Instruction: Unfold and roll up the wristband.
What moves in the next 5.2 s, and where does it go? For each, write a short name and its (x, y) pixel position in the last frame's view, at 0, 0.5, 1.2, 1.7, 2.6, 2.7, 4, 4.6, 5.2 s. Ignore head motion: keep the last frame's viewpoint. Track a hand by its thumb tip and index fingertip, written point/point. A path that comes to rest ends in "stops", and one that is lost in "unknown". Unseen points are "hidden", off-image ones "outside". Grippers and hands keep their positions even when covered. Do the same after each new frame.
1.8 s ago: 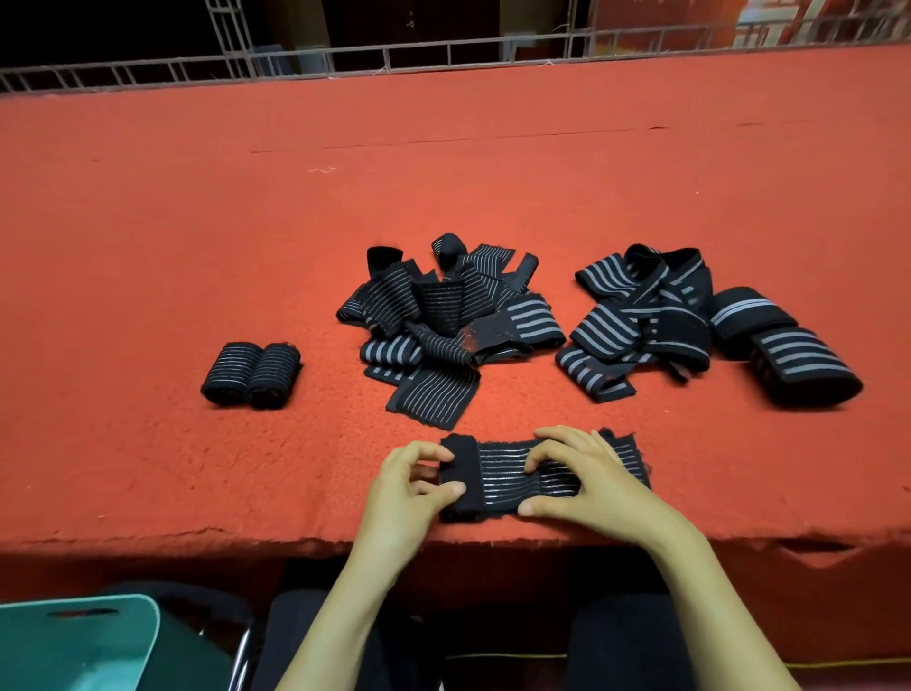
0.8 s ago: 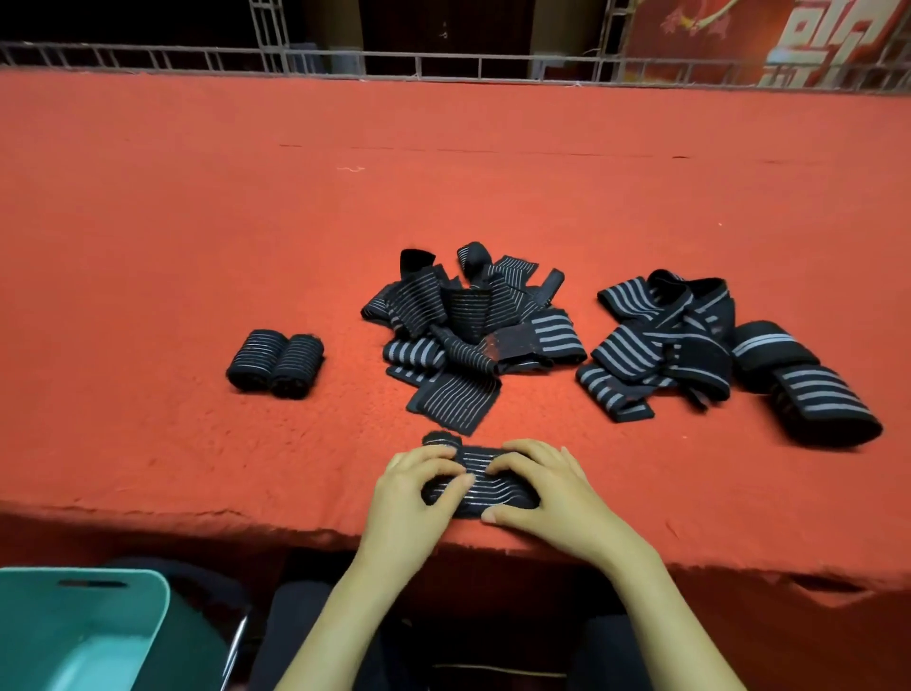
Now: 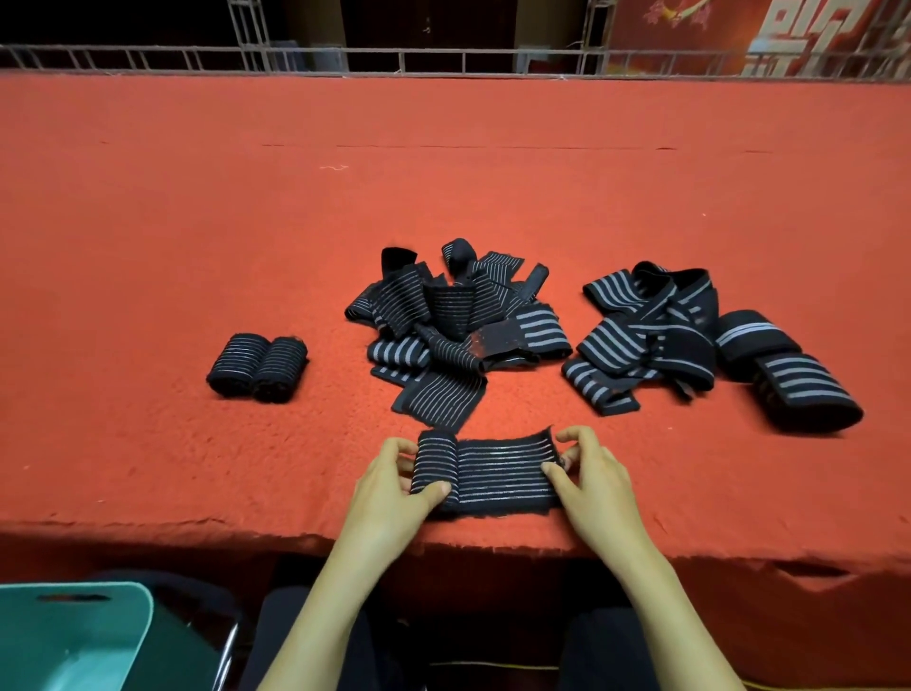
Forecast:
black pinstriped wristband: (481, 473) (511, 474) (517, 475) (539, 466) (517, 438) (517, 435) (254, 414) (215, 413) (206, 418)
left hand: (446, 481)/(426, 453) (501, 488)/(488, 459) (506, 478)/(484, 450) (560, 464)/(538, 446) (507, 463)/(513, 397) (506, 463)/(510, 398) (250, 422)/(226, 409) (197, 417)/(182, 395) (351, 395)/(353, 369)
right hand: (544, 462)/(552, 439) (549, 479)/(558, 455) (550, 479)/(558, 459) (580, 459)/(569, 451) (526, 459)/(522, 388) (525, 461)/(524, 390) (284, 430)/(293, 370) (257, 415)/(251, 364) (375, 389)/(365, 352)

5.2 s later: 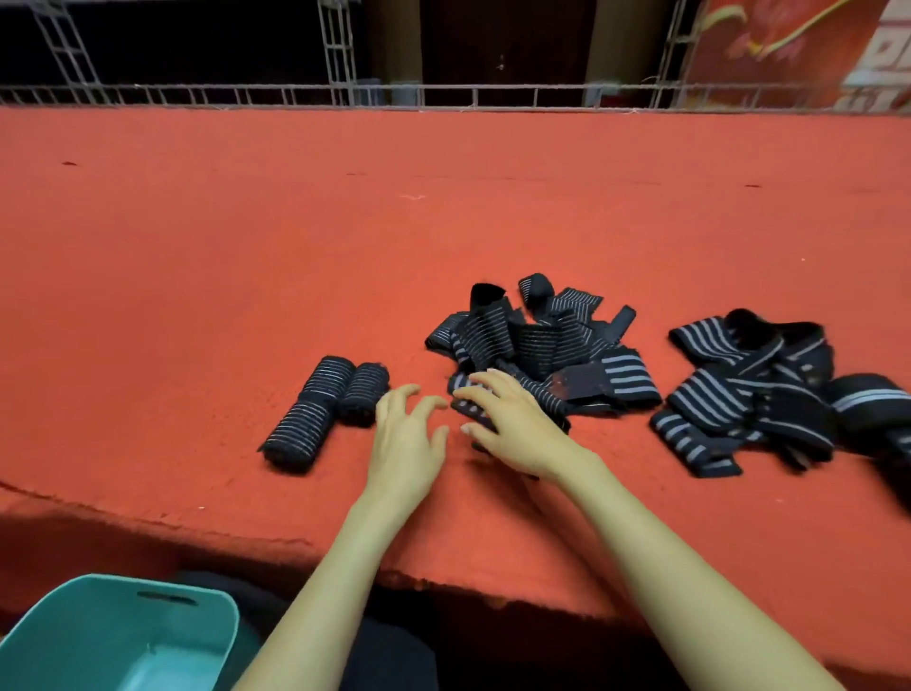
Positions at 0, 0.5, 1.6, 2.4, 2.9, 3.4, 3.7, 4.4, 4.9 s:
black pinstriped wristband with end tab: (536, 449) (542, 458) (545, 448) (584, 396) (575, 416) (596, 416) (592, 413) (575, 447) (581, 427)
left hand: (440, 428)/(444, 402) (553, 412)/(555, 380) (547, 431)/(546, 433) (554, 373)/(570, 379) (551, 380)/(559, 373) (555, 393)/(570, 367) (546, 368)/(523, 374) (555, 366)/(552, 371) (541, 366)/(529, 363)
right hand: (463, 424)/(455, 386) (575, 405)/(576, 374) (586, 411)/(567, 384) (600, 367)/(587, 358) (624, 383)/(619, 386) (658, 365)/(650, 362) (669, 361)/(657, 358) (568, 390)/(574, 380) (593, 368)/(604, 378)

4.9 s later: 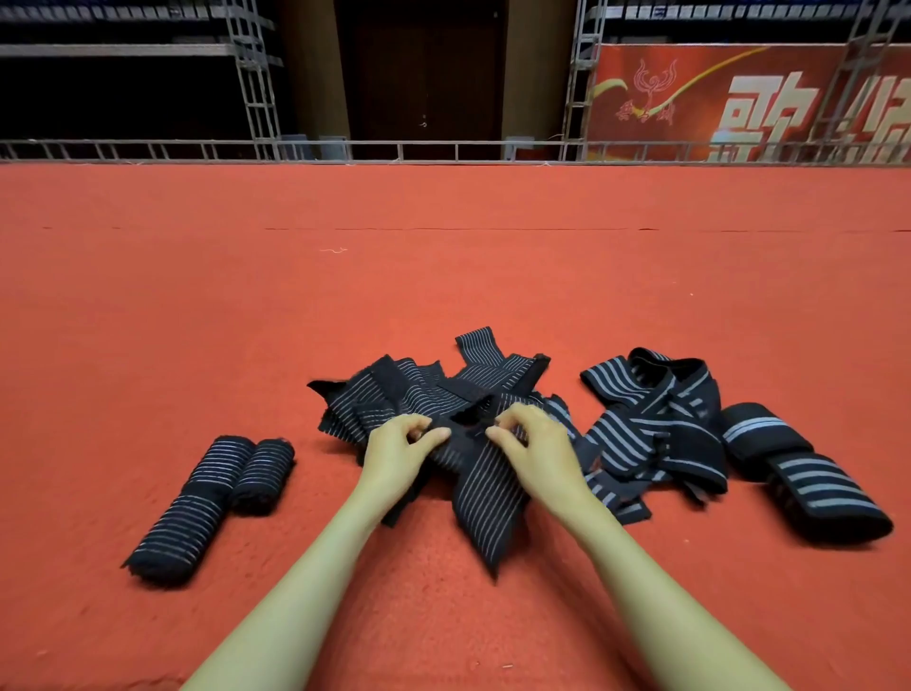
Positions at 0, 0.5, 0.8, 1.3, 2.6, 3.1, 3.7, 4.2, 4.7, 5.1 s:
black pinstriped wristband with end tab: (488, 487) (501, 488) (483, 494) (470, 485) (426, 595) (415, 587) (482, 532) (513, 600) (519, 610) (513, 610)
left hand: (444, 428)/(433, 425) (489, 417)/(482, 448) (477, 461)/(475, 426) (445, 464)/(452, 441) (436, 478)/(410, 497) (358, 549)/(361, 513) (321, 524)/(316, 497) (328, 586)/(331, 552) (492, 595)/(487, 576) (447, 496)/(451, 483)
right hand: (492, 426)/(503, 436) (499, 474)/(511, 476) (532, 441)/(521, 436) (528, 383)/(535, 381) (447, 559)/(435, 548) (502, 570)/(453, 560) (602, 480)/(607, 470) (663, 555)/(663, 525) (567, 595)/(561, 578) (512, 505)/(503, 479)

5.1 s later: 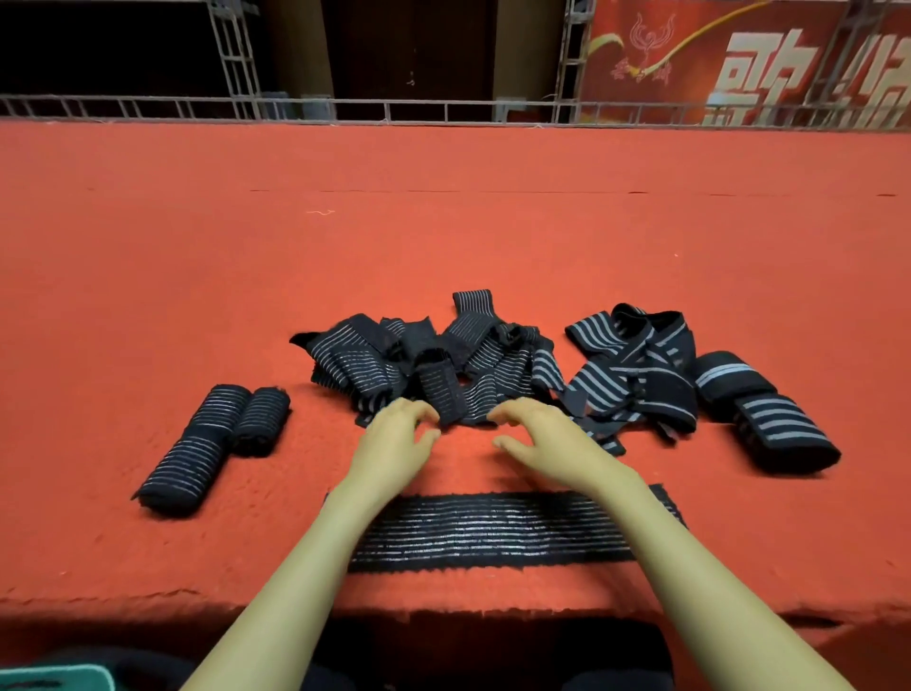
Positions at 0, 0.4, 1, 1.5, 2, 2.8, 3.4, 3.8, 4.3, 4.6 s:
black pinstriped wristband with middle patch: (441, 388) (430, 375) (460, 349) (478, 346) (483, 366) (459, 415) (482, 457) (493, 516) stops
left hand: (435, 432)/(439, 421) (409, 373)/(414, 342) (397, 365)/(395, 379) (450, 330)/(442, 330) (469, 356)/(480, 342) (367, 392)/(372, 379) (330, 454)/(309, 436) (337, 502)/(326, 475) (337, 506)/(329, 479) (327, 515)/(327, 479)
right hand: (494, 438)/(487, 415) (424, 399)/(446, 357) (495, 343)/(501, 333) (501, 347)/(513, 321) (506, 373)/(487, 324) (531, 432)/(552, 415) (619, 423)/(629, 402) (637, 485)/(643, 450) (507, 517)/(516, 489) (442, 557)/(441, 486)

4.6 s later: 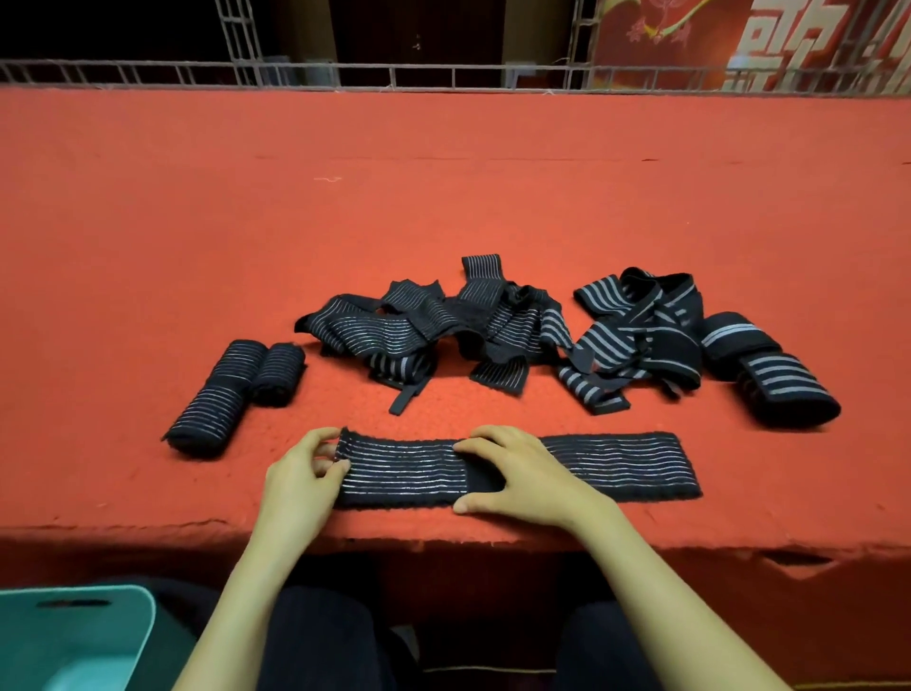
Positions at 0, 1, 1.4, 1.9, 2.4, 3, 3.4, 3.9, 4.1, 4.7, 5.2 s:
black pinstriped wristband with middle patch: (505, 470) (514, 471) (522, 470) (536, 468) (538, 467) (552, 466) (558, 467) (569, 464) (574, 466) (507, 469) (469, 471)
left hand: (344, 462)/(344, 429) (350, 461)/(334, 471) (360, 462)/(345, 469) (373, 480)/(375, 469) (387, 479)/(390, 456) (398, 496)/(421, 465) (413, 486)/(414, 459) (455, 476)/(467, 457) (448, 482)/(444, 455) (382, 475)/(365, 448) (408, 458)/(422, 464)
right hand: (453, 501)/(452, 438) (386, 500)/(378, 474) (400, 502)/(393, 465) (431, 495)/(423, 451) (429, 499)/(426, 454) (455, 498)/(453, 456) (456, 500)/(453, 459) (469, 501)/(466, 459) (472, 499)/(470, 460) (402, 504)/(395, 453) (437, 501)/(441, 459)

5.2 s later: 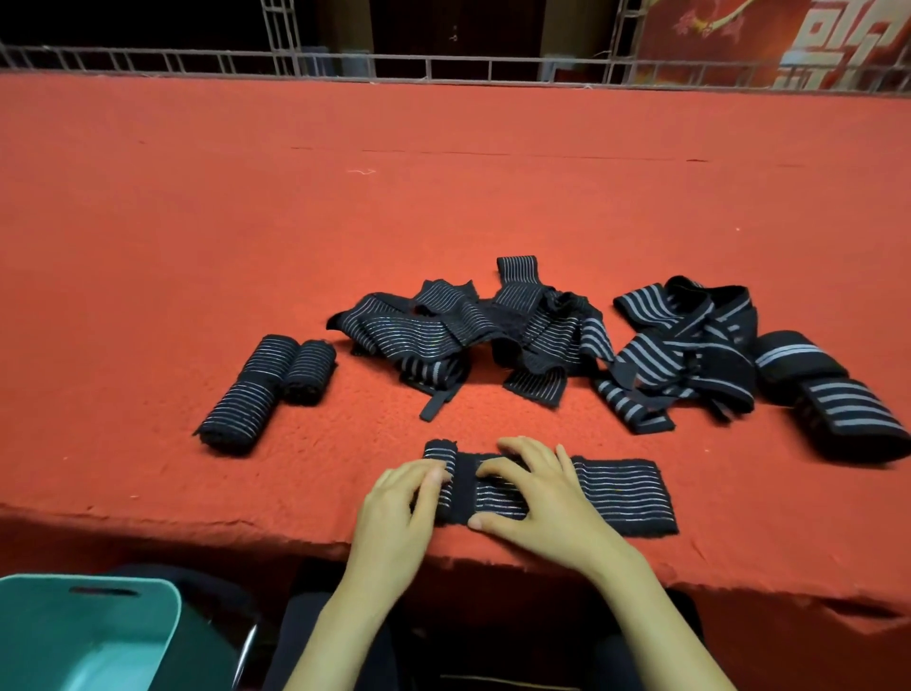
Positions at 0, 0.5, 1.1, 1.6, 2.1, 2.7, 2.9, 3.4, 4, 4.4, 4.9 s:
black pinstriped wristband with middle patch: (505, 489) (509, 489) (535, 492) (542, 496) (497, 482) (513, 482) (510, 482) (518, 477) (553, 481) (562, 479) (467, 467)
left hand: (443, 473)/(455, 478) (451, 491)/(440, 470) (518, 491)/(509, 469) (509, 499)/(495, 463) (468, 486)/(460, 454) (510, 483)/(504, 472) (471, 483)/(485, 458) (506, 482)/(491, 450) (528, 486)/(554, 472) (557, 486)/(540, 458) (468, 477)/(449, 451)
right hand: (471, 519)/(474, 472) (475, 518)/(477, 470) (517, 532)/(518, 469) (516, 532)/(517, 454) (469, 520)/(467, 448) (507, 523)/(503, 454) (517, 521)/(512, 456) (521, 522)/(513, 455) (545, 535)/(558, 435) (550, 532)/(561, 445) (454, 526)/(465, 419)

